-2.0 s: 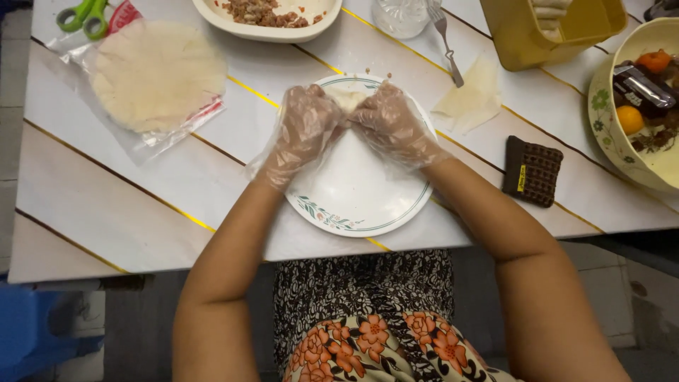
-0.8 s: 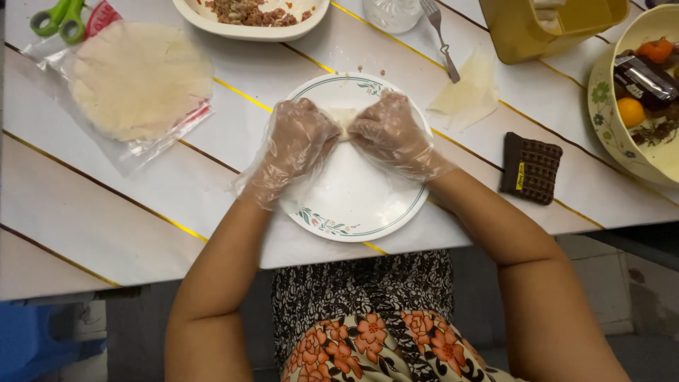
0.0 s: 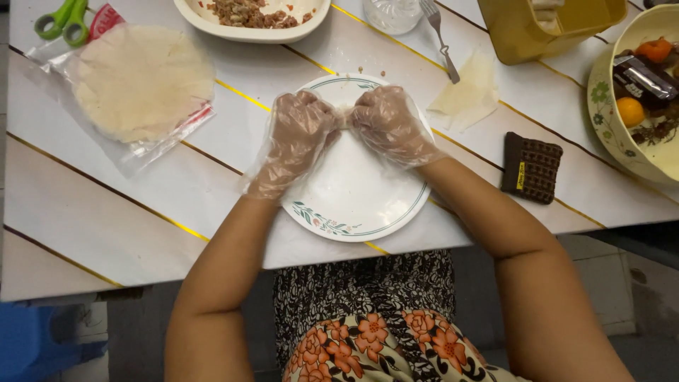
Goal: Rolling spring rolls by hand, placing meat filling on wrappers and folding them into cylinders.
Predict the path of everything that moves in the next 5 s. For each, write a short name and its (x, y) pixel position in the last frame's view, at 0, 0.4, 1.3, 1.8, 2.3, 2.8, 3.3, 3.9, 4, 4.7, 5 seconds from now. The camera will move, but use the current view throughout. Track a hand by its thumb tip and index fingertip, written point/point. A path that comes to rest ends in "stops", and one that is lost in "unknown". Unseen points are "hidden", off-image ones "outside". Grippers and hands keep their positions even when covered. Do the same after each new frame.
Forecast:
hand-rolled spring roll: (344, 118) (345, 129) (353, 126) (353, 124) (364, 124) (367, 122) (375, 122) (373, 125) stops
left hand: (336, 128)/(328, 132) (342, 131)/(324, 135) (355, 138)/(354, 111) (361, 132)/(354, 115) (365, 139)/(355, 116) (364, 132)/(356, 114) (337, 119)/(333, 112) (347, 129)/(347, 120) (348, 131)/(346, 120) (340, 122)/(348, 118) (346, 127)/(348, 119)
right hand: (347, 120)/(352, 123) (345, 132)/(351, 129) (365, 120)/(360, 112) (363, 134)/(359, 116) (367, 134)/(365, 121) (369, 141)/(368, 120) (379, 132)/(376, 112) (374, 138)/(372, 117) stops

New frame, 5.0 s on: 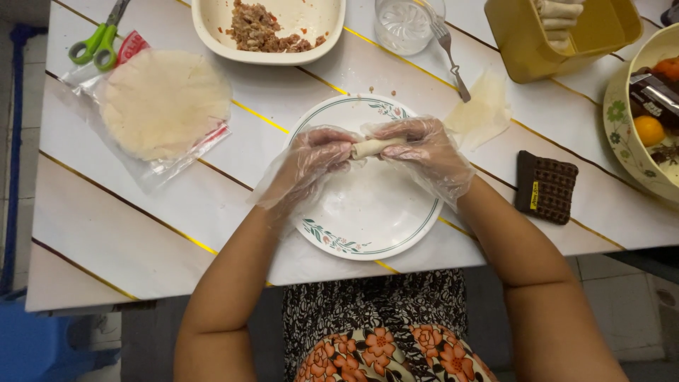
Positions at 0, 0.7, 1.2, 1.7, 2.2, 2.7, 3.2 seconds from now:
hand-rolled spring roll: (378, 146) (375, 145) (366, 147) (363, 145) (361, 147) (367, 144) outside
left hand: (353, 145)/(355, 136) (364, 155)/(362, 136) (365, 157)/(359, 131) (368, 158)/(361, 140) (364, 155)/(357, 141) (347, 148)/(341, 126) (303, 124)/(304, 106)
right hand: (379, 156)/(377, 134) (373, 158)/(372, 135) (379, 154)/(375, 133) (374, 157)/(371, 126) (378, 156)/(376, 137) (387, 141)/(383, 124) outside

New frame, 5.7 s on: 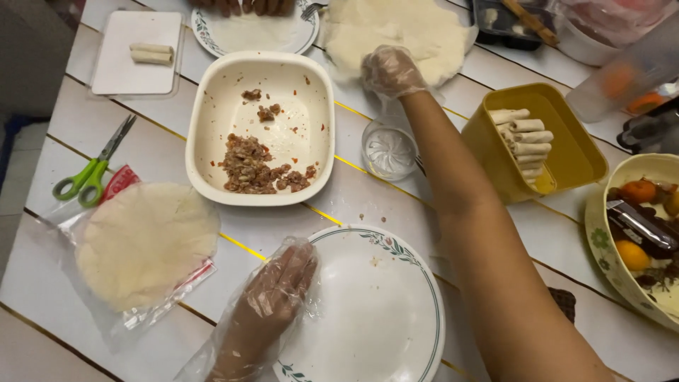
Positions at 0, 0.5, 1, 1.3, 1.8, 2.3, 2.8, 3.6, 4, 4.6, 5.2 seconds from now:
thin pale spring roll wrapper: (403, 45) (387, 43) (379, 169) (378, 225) (410, 210) (397, 267) (346, 309) (351, 280) stops
thin pale spring roll wrapper: hidden hidden hidden (343, 288) (273, 259) (157, 236) (151, 241) stops
portion of ground meat filling: hidden hidden hidden hidden hidden hidden hidden hidden (284, 188) (282, 154) (278, 171)
right hand: (371, 69)/(377, 69) (398, 10)/(400, 13) (411, 138)/(401, 115) (402, 210)/(406, 181) (444, 204)/(447, 184) (391, 255)/(390, 245) (373, 312)/(356, 263) (388, 301)/(383, 290) (328, 189)/(320, 189) (280, 137)/(283, 139) (280, 172)/(275, 163)

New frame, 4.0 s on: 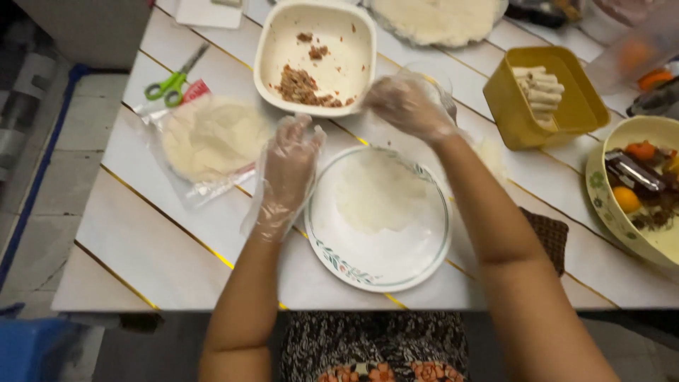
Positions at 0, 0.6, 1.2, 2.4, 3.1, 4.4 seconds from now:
left hand: (318, 141)/(320, 138) (311, 141)/(312, 143) (307, 143)/(309, 143) (309, 141)/(311, 141) (296, 131)/(301, 142) (294, 142)/(299, 151)
right hand: (368, 107)/(362, 106) (324, 78)/(326, 82) (325, 101)/(320, 95) (327, 98)/(334, 92) (326, 96)/(329, 95) (342, 89)/(337, 91)

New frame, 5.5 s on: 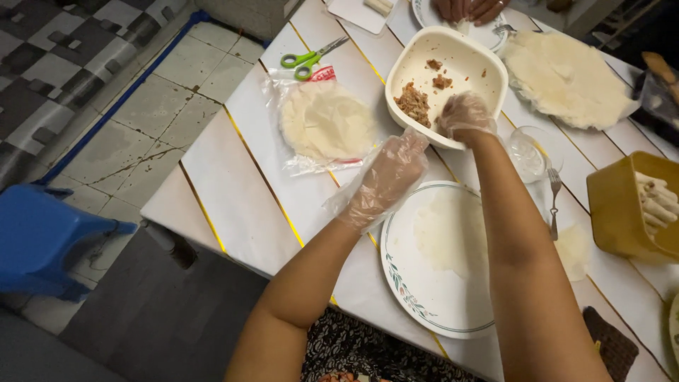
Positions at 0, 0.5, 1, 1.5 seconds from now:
portion of ground meat filling: (443, 119) (452, 98) (452, 98) (453, 105)
right hand: (443, 117)/(447, 118) (451, 96)/(453, 88) (447, 110)/(449, 84) (453, 115)/(452, 109)

